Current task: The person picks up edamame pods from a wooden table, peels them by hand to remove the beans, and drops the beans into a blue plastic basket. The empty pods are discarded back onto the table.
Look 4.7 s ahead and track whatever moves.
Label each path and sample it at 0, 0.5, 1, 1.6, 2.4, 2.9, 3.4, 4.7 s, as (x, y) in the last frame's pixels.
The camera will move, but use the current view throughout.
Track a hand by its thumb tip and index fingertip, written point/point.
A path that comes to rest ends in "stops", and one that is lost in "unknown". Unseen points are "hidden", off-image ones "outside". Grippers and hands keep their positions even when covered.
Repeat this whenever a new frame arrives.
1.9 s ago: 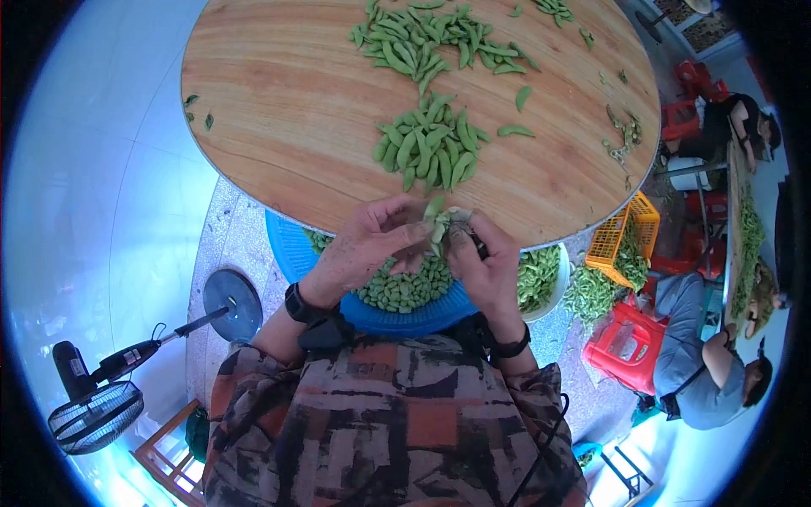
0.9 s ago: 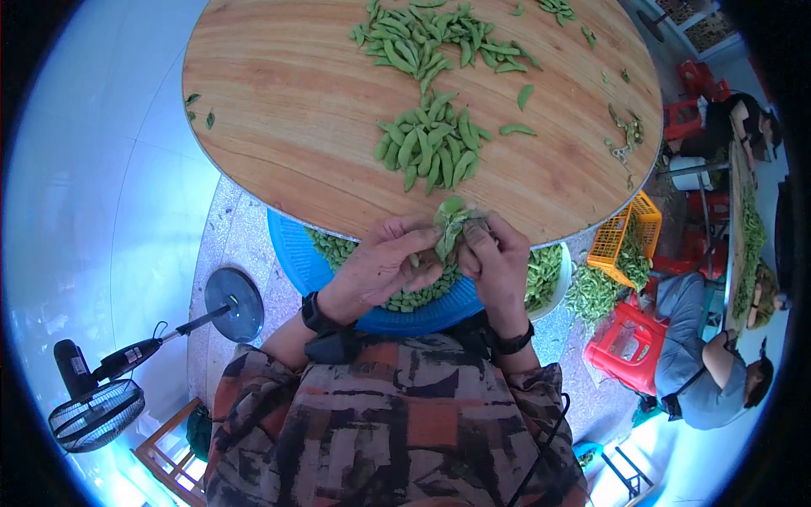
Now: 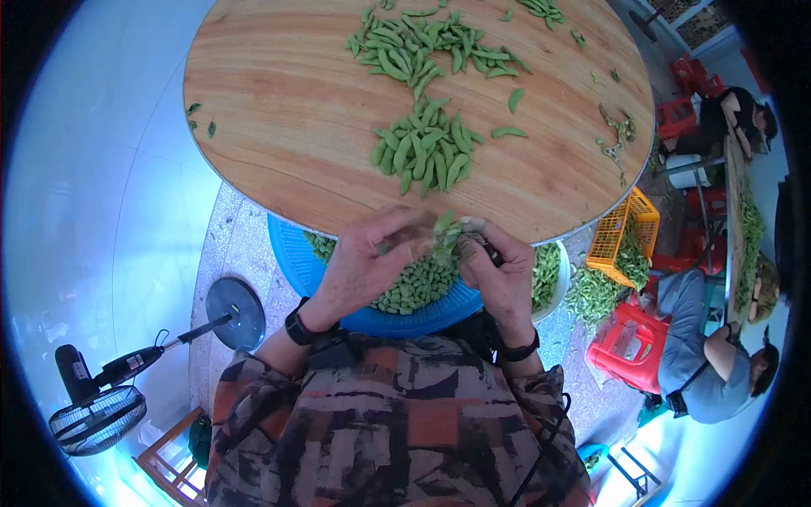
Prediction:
green edamame pod: (445, 236) (456, 238) (443, 254) (440, 246) hidden hidden hidden hidden
green edamame pod: hidden hidden hidden hidden hidden hidden (457, 196) (438, 216)
left hand: (425, 242)/(429, 217) (436, 245)/(444, 232) (423, 247)/(437, 241) (426, 253)/(439, 237) (420, 274)/(427, 259) (443, 175)/(442, 159) (438, 206)/(437, 199) (418, 205)/(446, 191)
right hand: (464, 245)/(457, 233) (469, 242)/(471, 217) (455, 259)/(455, 233) (457, 245)/(460, 220) (567, 269)/(562, 258) (513, 235)/(506, 218) (467, 213)/(450, 203) (448, 236)/(454, 212)

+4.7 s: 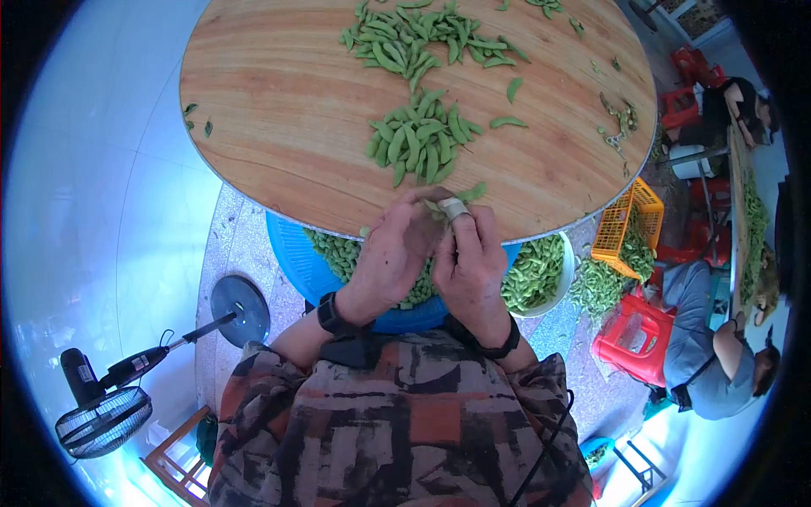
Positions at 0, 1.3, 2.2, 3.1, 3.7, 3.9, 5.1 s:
green edamame pod: (471, 193) (481, 187) (456, 242) (443, 227) (447, 232) (473, 238) hidden
left hand: (414, 198)/(443, 183) (458, 200)/(464, 183) (443, 243)/(450, 244) (428, 230)/(448, 222) (425, 247)/(451, 223) (414, 277)/(438, 261) (424, 176)/(421, 159)
right hand: (446, 229)/(451, 204) (560, 262)/(552, 247) (475, 241)/(459, 227) (464, 244)/(459, 220) (474, 240)/(468, 220) (496, 245)/(493, 225) (513, 247)/(509, 230)

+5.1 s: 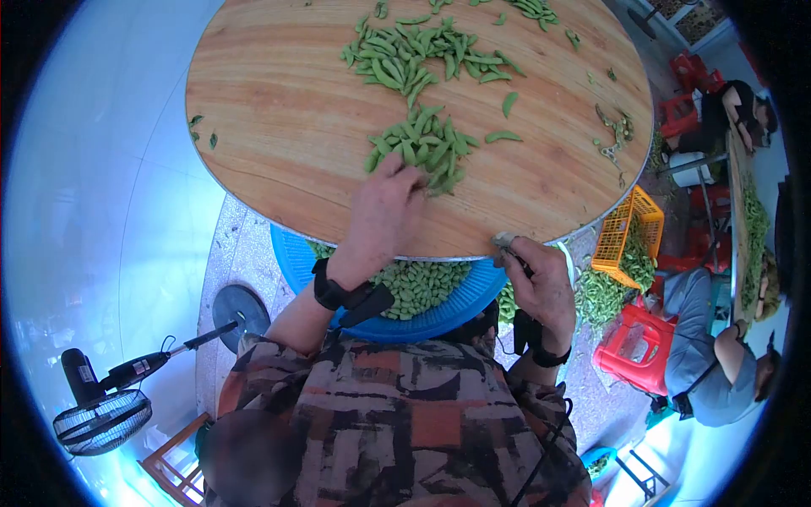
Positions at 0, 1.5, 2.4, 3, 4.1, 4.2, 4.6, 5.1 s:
green edamame pod: hidden hidden hidden hidden (461, 211) (459, 213) (456, 239) (452, 225)
left hand: (420, 190)/(418, 174) (438, 240)/(440, 227) (423, 237)/(442, 225) (423, 238)/(443, 212) (446, 222)/(449, 207) (443, 221)/(447, 207) (444, 236)/(448, 237) (448, 231)/(455, 216)
right hand: (507, 258)/(503, 242) (461, 245)/(453, 227) (447, 249)/(442, 230) (458, 243)/(451, 225) (475, 229)/(463, 209) (472, 231)/(462, 212) (477, 244)/(463, 230) (473, 234)/(466, 208)

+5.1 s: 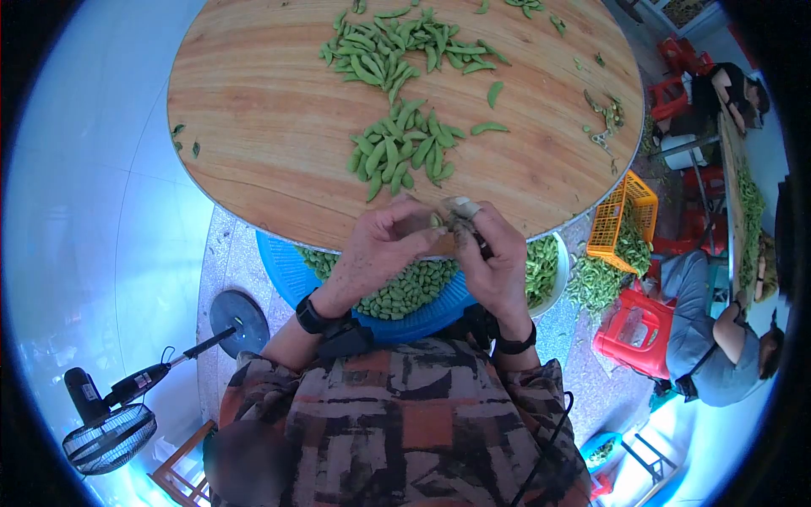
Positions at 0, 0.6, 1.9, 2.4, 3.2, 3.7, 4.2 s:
green edamame pod: (438, 223) (442, 223) (426, 232) (426, 234) hidden hidden hidden
green edamame pod: hidden hidden hidden hidden hidden (428, 221) (430, 237)
left hand: (435, 230)/(442, 214) (421, 238)/(426, 219) (413, 230)/(429, 226) (412, 246)/(434, 232) (392, 195)/(391, 175) (416, 231)/(420, 223) (416, 248)/(428, 235)
right hand: (461, 231)/(453, 206) (455, 238)/(440, 227) (436, 247)/(434, 228) (442, 241)/(438, 223) (535, 249)/(529, 227) (446, 231)/(434, 212) (447, 244)/(435, 234)

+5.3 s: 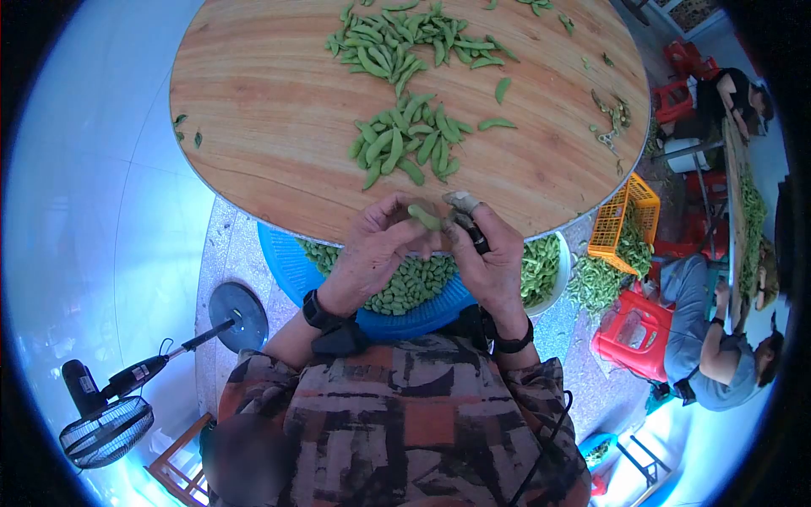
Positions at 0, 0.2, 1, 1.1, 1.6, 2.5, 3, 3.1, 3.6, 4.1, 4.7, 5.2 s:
green edamame pod: (424, 217) (433, 234) (428, 243) (430, 245) hidden hidden hidden hidden hidden hidden hidden hidden
green edamame pod: hidden hidden hidden hidden hidden (447, 190) (444, 195) (441, 190) (457, 182) (447, 206) (436, 256) hidden
left hand: (422, 218)/(431, 201) (424, 244)/(439, 227) (422, 253)/(447, 241) (420, 257)/(445, 250) (404, 288)/(428, 275) (419, 198)/(435, 181) (448, 199)/(447, 195) (447, 194)/(444, 192) (442, 187)/(453, 182) (417, 231)/(430, 210) (403, 278)/(427, 274) (385, 208)/(396, 195)
right hand: (450, 228)/(455, 198) (457, 233)/(456, 204) (447, 236)/(437, 214) (450, 236)/(440, 215) (540, 274)/(531, 262) (464, 208)/(454, 186) (461, 204)/(446, 191) (461, 201)/(448, 185) (454, 203)/(465, 165) (454, 231)/(454, 186) (456, 265)/(446, 223) (546, 264)/(544, 251)

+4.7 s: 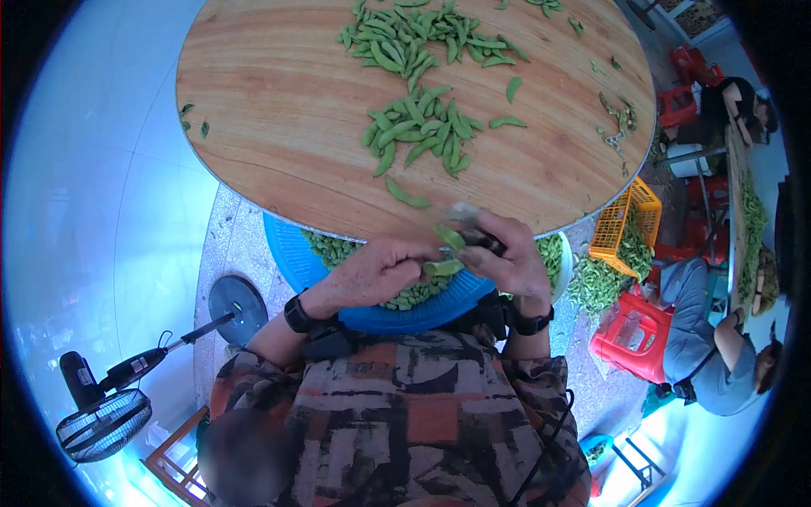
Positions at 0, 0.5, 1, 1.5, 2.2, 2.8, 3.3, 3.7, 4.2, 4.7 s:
green edamame pod: (405, 194) (417, 192) (451, 212) (454, 233) (448, 217) (464, 210) (468, 223) (456, 214) (448, 211) hidden
left hand: (414, 272)/(438, 268) (397, 202)/(408, 189) (430, 216)/(436, 209) (440, 231)/(452, 223) (432, 225)/(452, 210) (444, 223)/(442, 224) (443, 230)/(446, 225) (436, 226)/(443, 212) (432, 227)/(442, 208) (418, 278)/(439, 260)
right hand: (468, 260)/(458, 218) (553, 262)/(551, 249) (466, 230)/(458, 207) (473, 233)/(457, 219) (467, 230)/(462, 205) (474, 224)/(457, 210) (473, 227)/(455, 216) (464, 233)/(452, 223) (456, 232)/(456, 219) (553, 270)/(543, 254)

